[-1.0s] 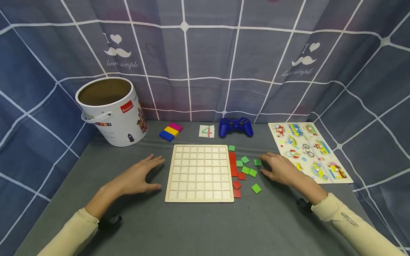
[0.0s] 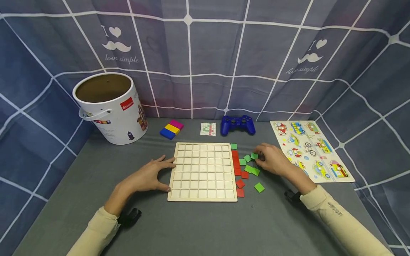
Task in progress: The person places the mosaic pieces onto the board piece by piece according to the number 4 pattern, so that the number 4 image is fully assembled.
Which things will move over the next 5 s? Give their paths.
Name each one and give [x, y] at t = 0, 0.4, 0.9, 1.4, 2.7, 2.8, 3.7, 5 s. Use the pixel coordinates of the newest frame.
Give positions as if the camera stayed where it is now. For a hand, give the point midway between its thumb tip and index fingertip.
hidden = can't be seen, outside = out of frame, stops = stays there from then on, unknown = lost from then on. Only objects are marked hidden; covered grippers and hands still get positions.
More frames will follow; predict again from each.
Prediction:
green square tile: [254, 156] [240, 151] [223, 147] [217, 147] stops
green square tile: [247, 158] hidden hidden hidden [253, 155] [252, 155] [234, 149] [209, 154]
right hand: [253, 157] [238, 153] [222, 148] [216, 149] [252, 157] [252, 156] [234, 150] [210, 155]

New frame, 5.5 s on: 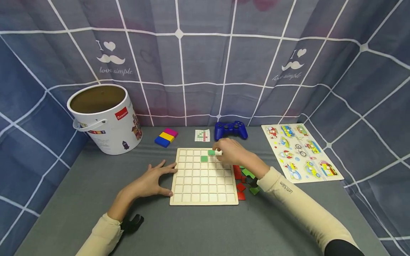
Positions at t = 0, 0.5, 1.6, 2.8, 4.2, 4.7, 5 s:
lime green square tile: [246, 171] [246, 171] [247, 170] [227, 163] [197, 162] stops
right hand: [214, 154] [235, 159] [247, 173] [225, 165] [196, 166] stops

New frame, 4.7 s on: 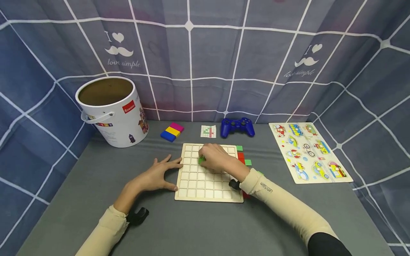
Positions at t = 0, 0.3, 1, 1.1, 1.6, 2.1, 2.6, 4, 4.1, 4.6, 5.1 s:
lime green square tile: hidden hidden hidden hidden [259, 175] [254, 169] [236, 169] [203, 167] [201, 167] [196, 167] [194, 168]
right hand: [203, 163] [205, 163] [245, 166] [249, 168] [259, 178] [252, 172] [235, 172] [203, 170] [202, 171] [196, 171] [193, 172]

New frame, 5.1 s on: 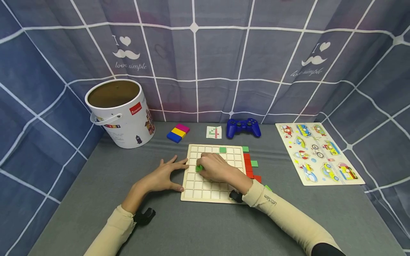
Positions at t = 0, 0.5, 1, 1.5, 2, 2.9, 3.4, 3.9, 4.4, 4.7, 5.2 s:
green square tile: [254, 164] [254, 164] [254, 164] [254, 164] [255, 162] [230, 165] [210, 171] [200, 175] stops
right hand: [199, 172] [217, 162] [243, 160] [253, 164] [254, 164] [229, 166] [210, 175] [199, 179] [197, 179] [206, 176] [242, 175]

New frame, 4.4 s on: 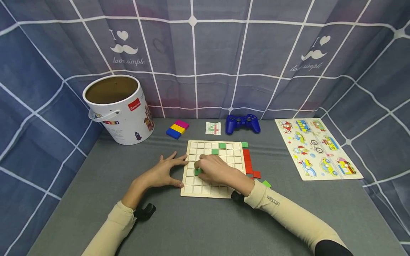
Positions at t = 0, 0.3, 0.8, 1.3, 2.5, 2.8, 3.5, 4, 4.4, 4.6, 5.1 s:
lime green square tile: [267, 184] [266, 184] [266, 184] [266, 183] [241, 174] [230, 173] [214, 171] [207, 172] stops
right hand: [196, 175] [205, 173] [241, 171] [265, 187] [241, 178] [229, 177] [213, 173] [206, 175] [207, 170] [214, 164] [237, 147]

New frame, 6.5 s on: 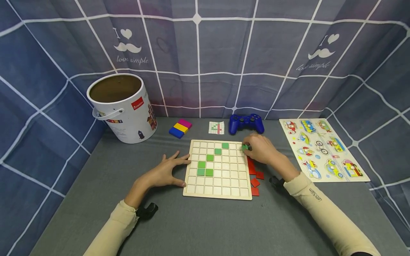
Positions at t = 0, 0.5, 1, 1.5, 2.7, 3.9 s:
green square tile: [245, 147] [230, 160] [219, 170] stops
red square tile: [250, 152] [250, 152] [250, 152] [250, 152] [249, 152] [239, 150]
right hand: [243, 150] [227, 163] [218, 174] [217, 176] [247, 149] [237, 152]

